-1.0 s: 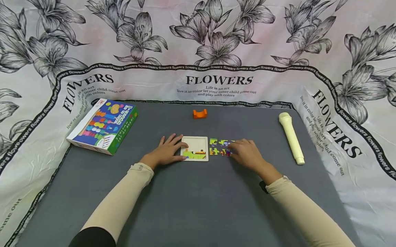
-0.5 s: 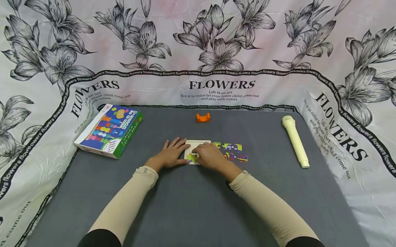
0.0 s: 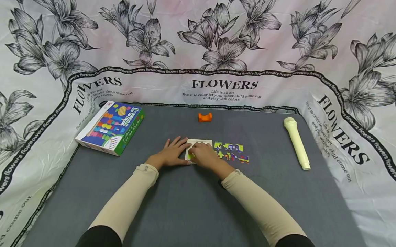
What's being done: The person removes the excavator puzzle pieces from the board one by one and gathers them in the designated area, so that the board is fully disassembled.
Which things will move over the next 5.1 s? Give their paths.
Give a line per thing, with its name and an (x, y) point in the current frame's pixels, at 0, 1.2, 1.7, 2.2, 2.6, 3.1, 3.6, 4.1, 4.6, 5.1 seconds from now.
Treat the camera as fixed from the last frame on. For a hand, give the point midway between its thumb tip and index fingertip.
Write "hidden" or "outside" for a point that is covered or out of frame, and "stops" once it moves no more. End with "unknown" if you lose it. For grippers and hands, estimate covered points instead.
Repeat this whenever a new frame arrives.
green corner puzzle piece: (191, 157) (190, 155) (196, 153) (213, 158) (218, 162) stops
green edge puzzle piece: (197, 156) (197, 156) (197, 156) (197, 156) (197, 156) (197, 156) (197, 156) (196, 156) (200, 156) (224, 161)
right hand: (193, 157) (192, 152) (198, 149) (216, 154) (221, 158) (219, 159) (203, 155) (200, 155) (205, 156) (227, 162)

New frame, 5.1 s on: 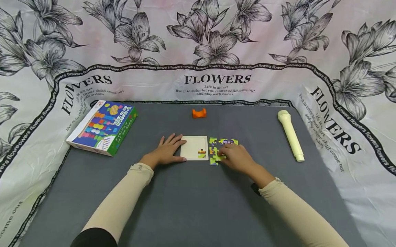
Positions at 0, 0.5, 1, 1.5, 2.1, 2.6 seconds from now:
green edge puzzle piece: (218, 157) (226, 161) hidden hidden hidden hidden
right hand: (222, 158) (230, 162) (220, 157) (204, 155) stops

